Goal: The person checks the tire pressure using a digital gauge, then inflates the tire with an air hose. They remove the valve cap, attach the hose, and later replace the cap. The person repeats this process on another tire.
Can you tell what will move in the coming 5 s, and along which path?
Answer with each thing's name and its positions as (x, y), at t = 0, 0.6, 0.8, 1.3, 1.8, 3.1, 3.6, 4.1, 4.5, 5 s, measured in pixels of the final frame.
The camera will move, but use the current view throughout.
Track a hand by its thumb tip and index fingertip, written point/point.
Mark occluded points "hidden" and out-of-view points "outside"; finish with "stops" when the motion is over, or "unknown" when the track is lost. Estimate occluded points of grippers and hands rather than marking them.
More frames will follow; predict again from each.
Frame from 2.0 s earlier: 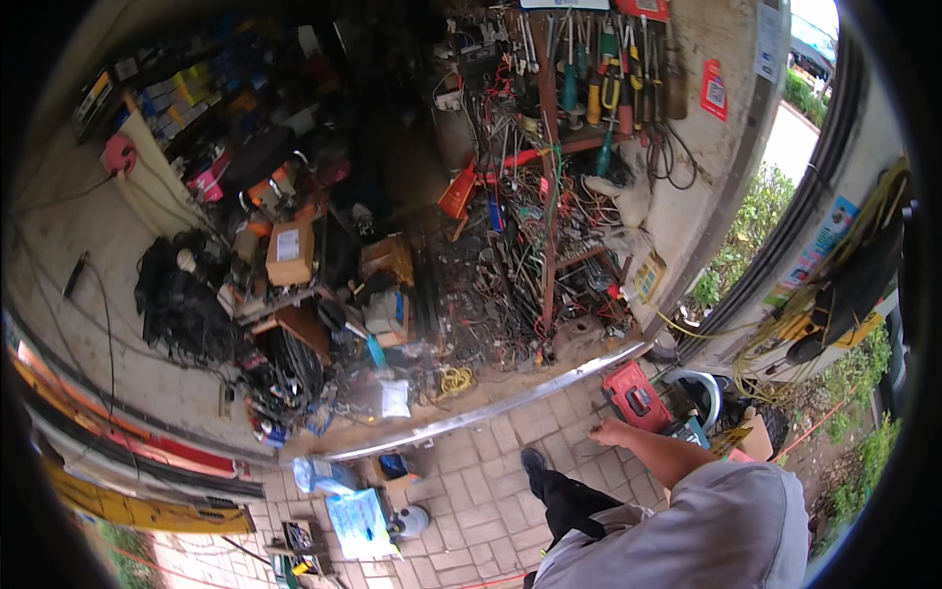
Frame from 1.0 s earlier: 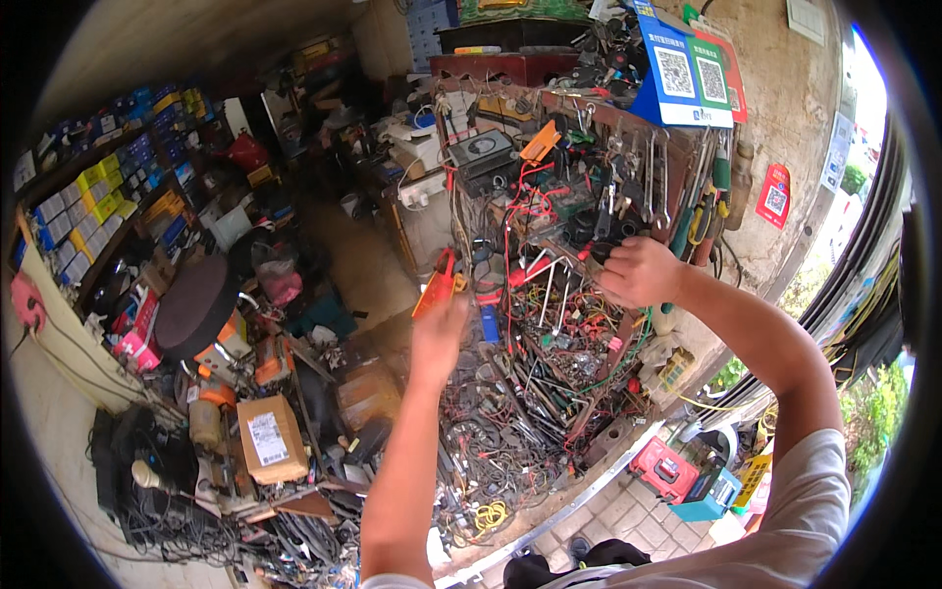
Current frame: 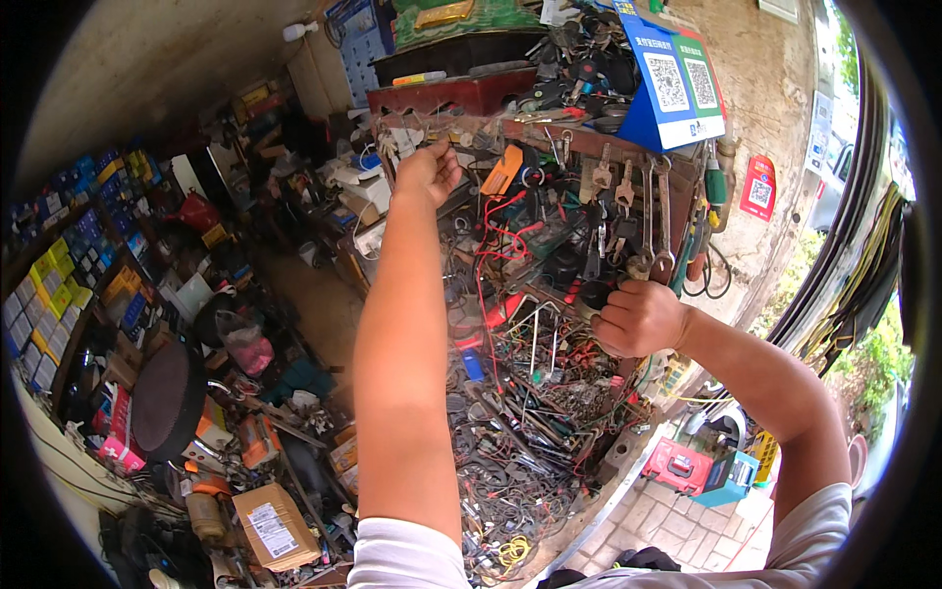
thin metal wire: hidden hidden hidden (779, 537) hidden hidden (898, 292) (879, 257) (871, 241) (859, 243)
left hand: (441, 142)/(447, 144) (421, 300)/(420, 286) (540, 433)/(530, 421) (767, 546)/(760, 548) unknown
right hand: (611, 333)/(619, 328) (581, 340)/(589, 332) (563, 356)/(573, 338) (799, 528)/(789, 528) unknown

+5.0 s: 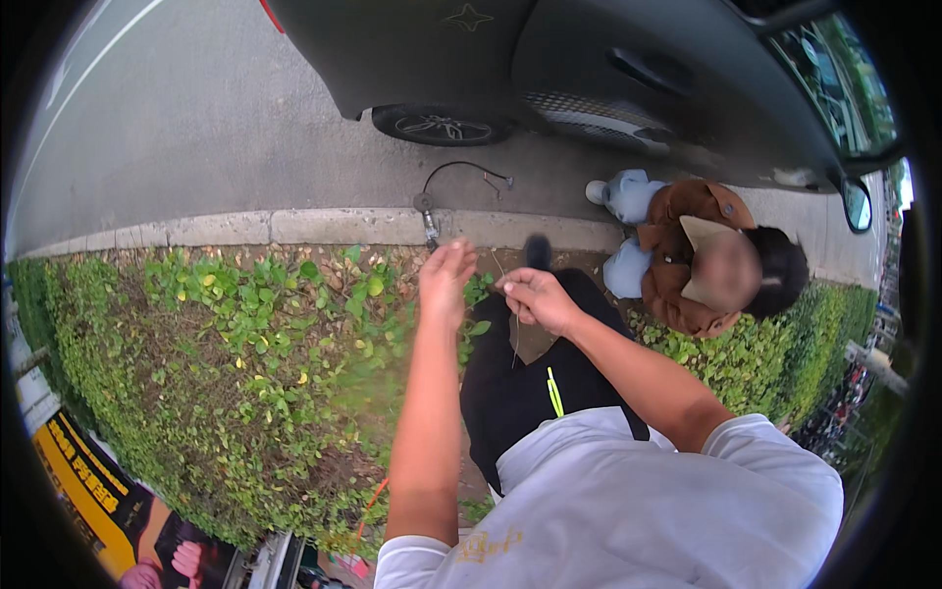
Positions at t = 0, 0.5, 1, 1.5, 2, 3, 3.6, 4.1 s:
thin metal wire: (514, 306) (480, 202) hidden hidden hidden hidden hidden hidden
left hand: (459, 246)/(463, 242) (460, 167)/(461, 168) (442, 125)/(444, 127) (439, 120)/(436, 121) (440, 117)/(438, 120) (441, 130)/(437, 135) (440, 131)/(431, 130) (435, 128)/(438, 128)
right hand: (508, 288)/(501, 292) (471, 186)/(467, 187) (442, 133)/(439, 136) (442, 126)/(439, 128) (441, 123)/(436, 123) (439, 113)/(441, 120) (438, 110)/(439, 115) (441, 104)/(445, 112)

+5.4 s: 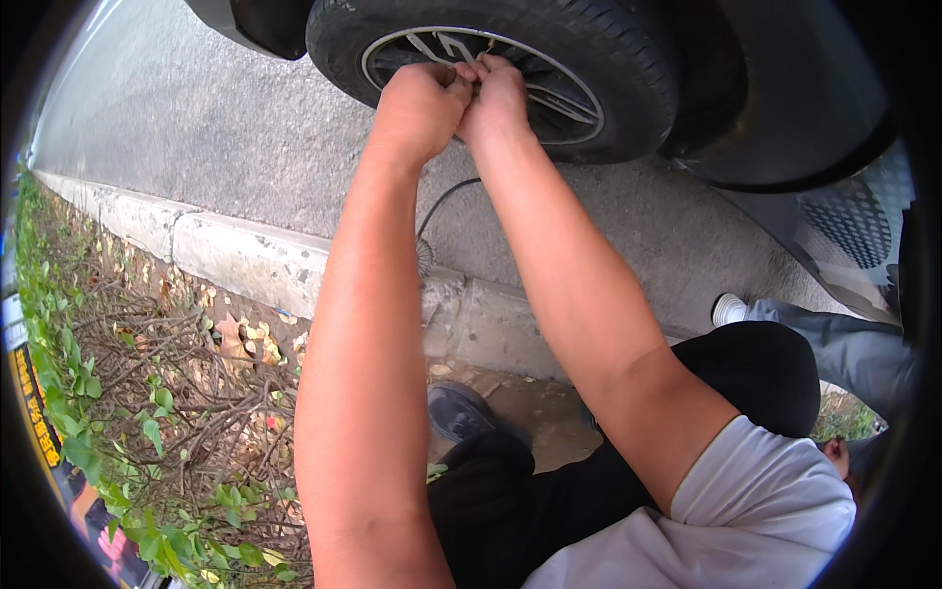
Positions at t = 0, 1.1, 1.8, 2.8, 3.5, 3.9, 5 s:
left hand: (470, 86)/(458, 87) (485, 58)/(489, 60) (471, 62)/(480, 62) (488, 59)/(498, 60) (486, 59)/(495, 64) (483, 61)/(490, 66) (381, 159)/(388, 158)
right hand: (484, 53)/(486, 67) (478, 89)/(472, 80) (493, 94)/(483, 87) (508, 96)/(498, 97) (512, 92)/(504, 89) (511, 96)/(505, 96) (517, 238)/(518, 240)

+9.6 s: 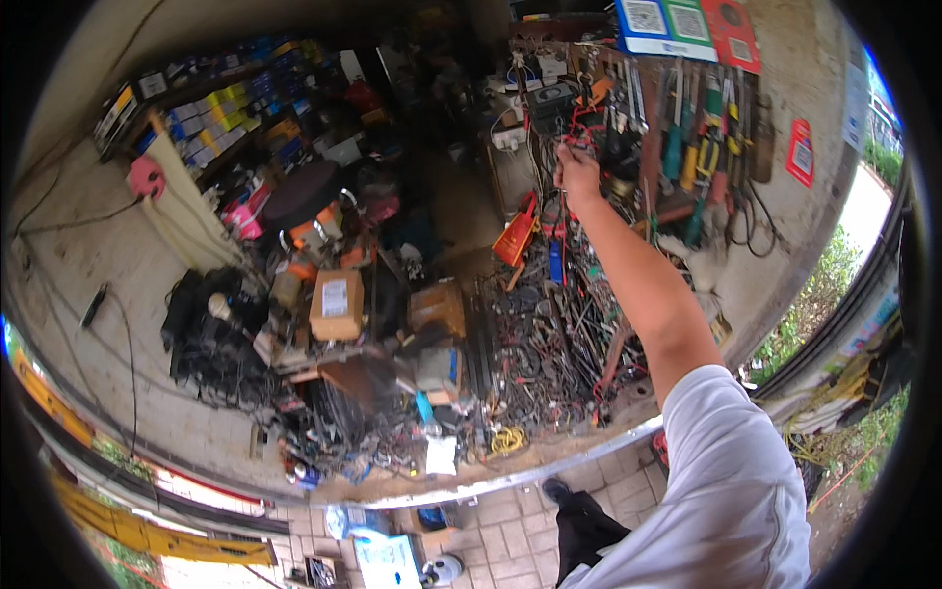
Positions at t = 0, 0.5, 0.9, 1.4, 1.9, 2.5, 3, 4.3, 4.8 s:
left hand: outside/(427, 586) (428, 516)/(438, 521) outside outside outside outside outside outside unknown
right hand: (560, 149)/(557, 160) (542, 66)/(540, 73) (566, 163)/(555, 155) (434, 554)/(445, 552) (336, 588)/(345, 588) (322, 560)/(329, 559) (325, 555)/(332, 553) unknown

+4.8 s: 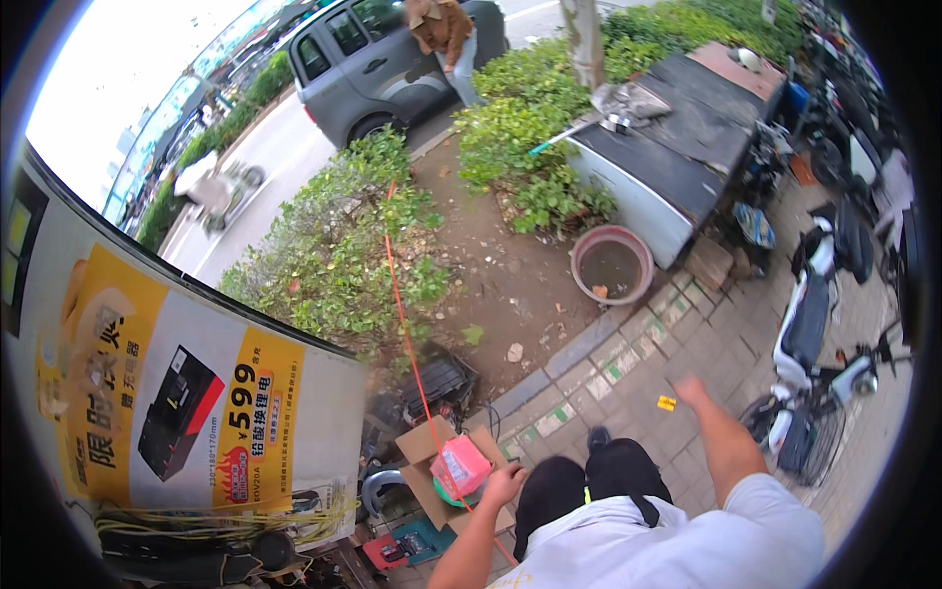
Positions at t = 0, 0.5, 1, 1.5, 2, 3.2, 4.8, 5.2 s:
small metal pliers with blue grip: hidden (467, 199) (406, 117) (388, 99) (385, 112) (376, 141) stops
left hand: (522, 470)/(519, 470) (437, 255)/(441, 266) (407, 119)/(412, 121) (389, 100)/(390, 102) (387, 112)/(388, 114) (374, 143)/(379, 141) stops
right hand: (672, 390)/(681, 390) (477, 197)/(478, 205) (407, 120)/(409, 124) (385, 96)/(387, 99) (381, 113)/(384, 113) (374, 139)/(375, 140) (384, 145)/(381, 148) (386, 146)/(385, 149)

